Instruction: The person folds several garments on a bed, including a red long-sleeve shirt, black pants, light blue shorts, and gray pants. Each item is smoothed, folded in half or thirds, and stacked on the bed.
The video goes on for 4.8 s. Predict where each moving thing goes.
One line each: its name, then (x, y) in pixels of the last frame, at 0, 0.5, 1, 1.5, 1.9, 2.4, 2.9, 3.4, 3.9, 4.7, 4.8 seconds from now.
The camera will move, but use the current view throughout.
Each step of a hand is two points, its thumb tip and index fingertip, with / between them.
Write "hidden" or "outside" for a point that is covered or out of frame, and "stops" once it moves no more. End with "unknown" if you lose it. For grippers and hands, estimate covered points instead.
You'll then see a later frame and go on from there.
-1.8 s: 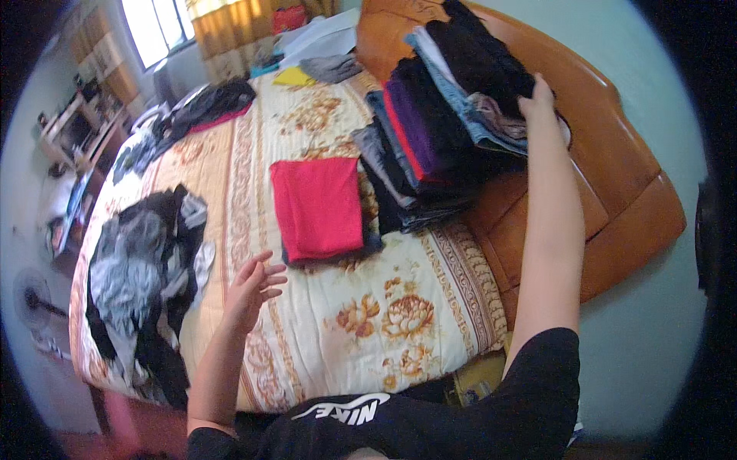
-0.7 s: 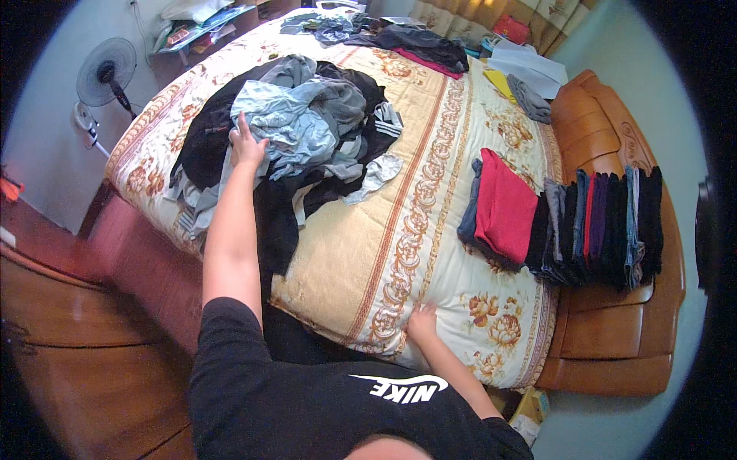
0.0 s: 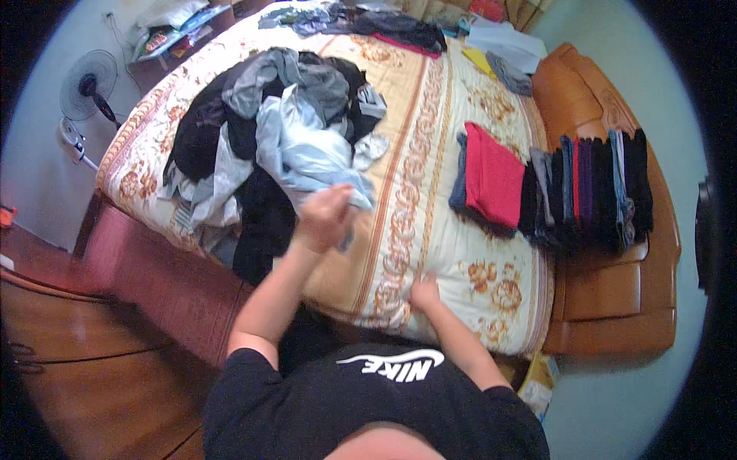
light blue pants: (309, 155) (350, 213) (362, 245) (435, 191) (421, 161) (402, 162) (472, 225) (446, 253) (428, 266) (432, 274) (433, 274)
left hand: (351, 204)/(351, 194) (430, 311)/(437, 308) (432, 318)/(450, 303) (482, 188)/(508, 198) outside/(403, 32) (207, 95)/(246, 87) (357, 143)/(370, 148) (330, 205)/(328, 197) (276, 237)/(269, 234) (395, 287)/(410, 274) (411, 273)/(423, 263)
right hand: (405, 298)/(419, 271) (423, 287)/(405, 290) (455, 308)/(436, 306) (362, 242)/(387, 201) (319, 199)/(324, 179) (531, 175)/(527, 165) (541, 267)/(541, 259) (503, 302)/(505, 292) (489, 320)/(491, 315) (519, 294)/(523, 293) (526, 300)/(528, 301)

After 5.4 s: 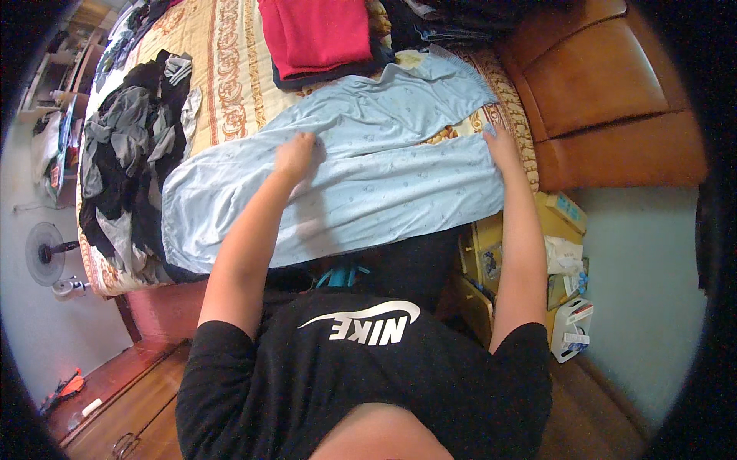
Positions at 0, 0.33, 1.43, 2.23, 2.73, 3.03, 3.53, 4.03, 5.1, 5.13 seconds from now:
light blue pants: (343, 167) (337, 168) (311, 175) (339, 186) (355, 192) (356, 195) (352, 193) (344, 193) (257, 221) (254, 224)
left hand: (310, 149)/(308, 144) (301, 171)/(294, 167) (251, 130)/(248, 131) (240, 243)/(238, 235) (237, 240)/(239, 236) (263, 252)/(263, 248) (263, 254)/(266, 248) (274, 259)/(276, 252) (161, 236)/(157, 230) (160, 248)/(156, 242)
right hand: (486, 130)/(495, 127) (490, 131)/(497, 131) (442, 78)/(442, 77) (470, 182)/(475, 172) (508, 181)/(518, 181) (501, 179)/(516, 175) (490, 130)/(499, 133) (499, 160)/(503, 166) (266, 156)/(281, 151) (265, 155)/(278, 155)

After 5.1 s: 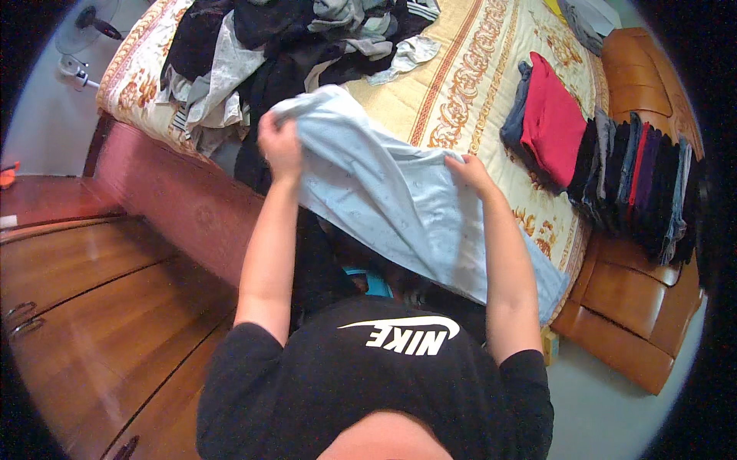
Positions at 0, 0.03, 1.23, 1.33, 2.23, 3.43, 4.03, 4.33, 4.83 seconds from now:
light blue pants: (409, 207) (407, 208) (413, 202) (416, 196) (413, 202) (407, 196) (397, 186) (386, 188) (388, 186)
left hand: (292, 120)/(291, 109) (276, 130)/(274, 118) (290, 146)/(287, 129) (282, 137)/(284, 127) (316, 112)/(305, 108) (320, 98)/(306, 110) (302, 122)/(296, 106) (280, 133)/(283, 115) (307, 108)/(283, 113)
right hand: (445, 160)/(452, 166) (446, 159)/(448, 166) (397, 200)/(411, 178) (392, 221)/(400, 207) (341, 210)/(331, 192) (448, 133)/(459, 129) (438, 134)/(446, 130) (436, 133)/(443, 131) (434, 138)/(440, 134)

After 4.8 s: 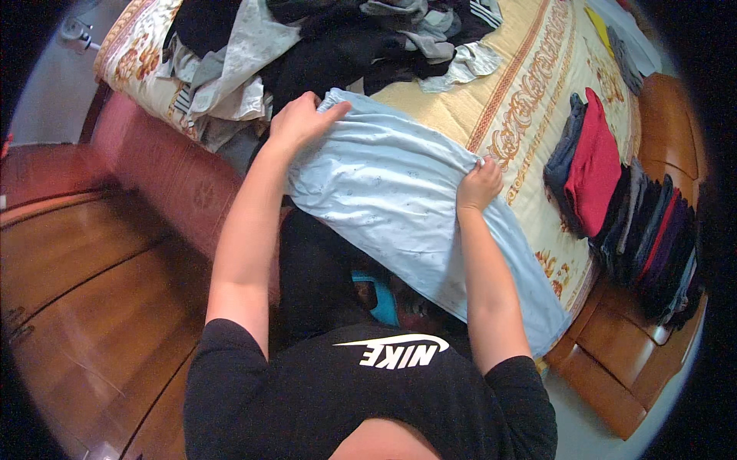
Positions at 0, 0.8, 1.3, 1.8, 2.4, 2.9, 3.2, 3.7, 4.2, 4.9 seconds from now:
light blue pants: (424, 213) (445, 236) (465, 255) (466, 249) (456, 240) (488, 269) (474, 251) (438, 213) (436, 221) (460, 240)
left hand: (347, 108)/(313, 106) (350, 178)/(349, 146) (445, 289)/(466, 268) (457, 305)/(477, 286) (443, 315)/(463, 313) (519, 313)/(519, 292) (518, 261)/(517, 266) (465, 237)/(456, 219) (454, 295)/(470, 288) (468, 322)/(472, 319)
right hand: (478, 163)/(485, 160) (474, 149)/(483, 142) (544, 324)/(553, 328) (553, 322)/(553, 322) (548, 318)/(549, 321) (578, 331)/(579, 316) (496, 274)/(505, 260) (523, 262)/(527, 261) (534, 266)/(539, 257) (538, 256)/(539, 257)

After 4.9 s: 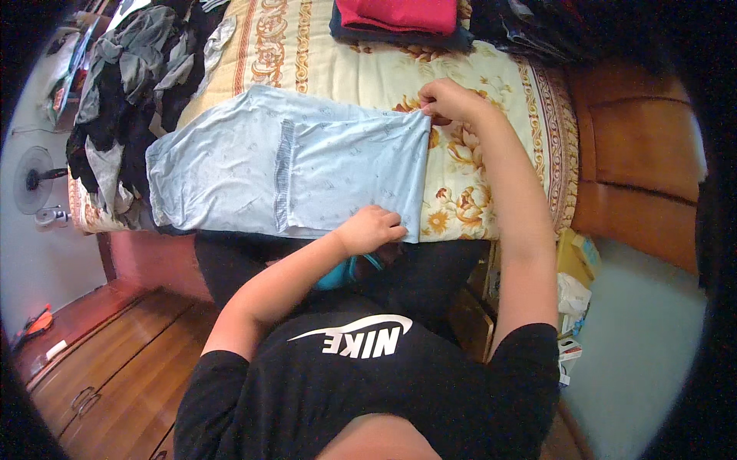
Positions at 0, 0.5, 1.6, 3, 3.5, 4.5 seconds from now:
light blue pants: (290, 167) (293, 169) (294, 165) (258, 164) (262, 161) (254, 169)
left hand: (393, 238)/(398, 233) (402, 244)/(412, 236) (403, 249)/(413, 236) (203, 204)/(178, 219) (177, 191)/(187, 187) (158, 196)/(166, 189)
right hand: (427, 111)/(431, 111) (434, 137)/(431, 128) (434, 103)/(430, 99) (295, 180)/(300, 144) (299, 142)/(310, 113) (300, 219)/(303, 185)

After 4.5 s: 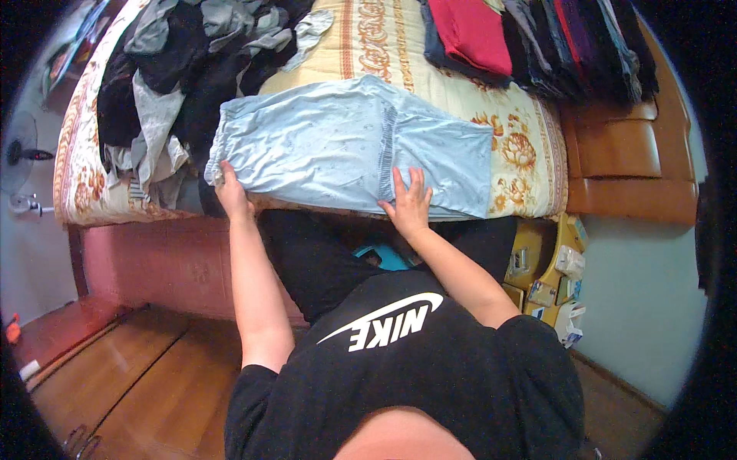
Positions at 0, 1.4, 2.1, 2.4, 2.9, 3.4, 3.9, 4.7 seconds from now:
light blue pants: (351, 149) (332, 153) (354, 140) (425, 149) (426, 159) (436, 160) (437, 161) (428, 158)
left hand: (224, 160)/(228, 158) (232, 182)/(229, 179) (314, 200)/(301, 201) (448, 209)/(458, 200) (409, 207)/(413, 199) (376, 204)/(379, 199) (379, 210)/(385, 204) (385, 214)/(388, 206)
right hand: (385, 202)/(398, 170) (257, 114)/(250, 99) (306, 76)/(302, 75) (458, 99)/(453, 90) (474, 165)/(489, 152) (482, 186)/(495, 180) (492, 189)/(492, 189) (479, 133)/(487, 135)

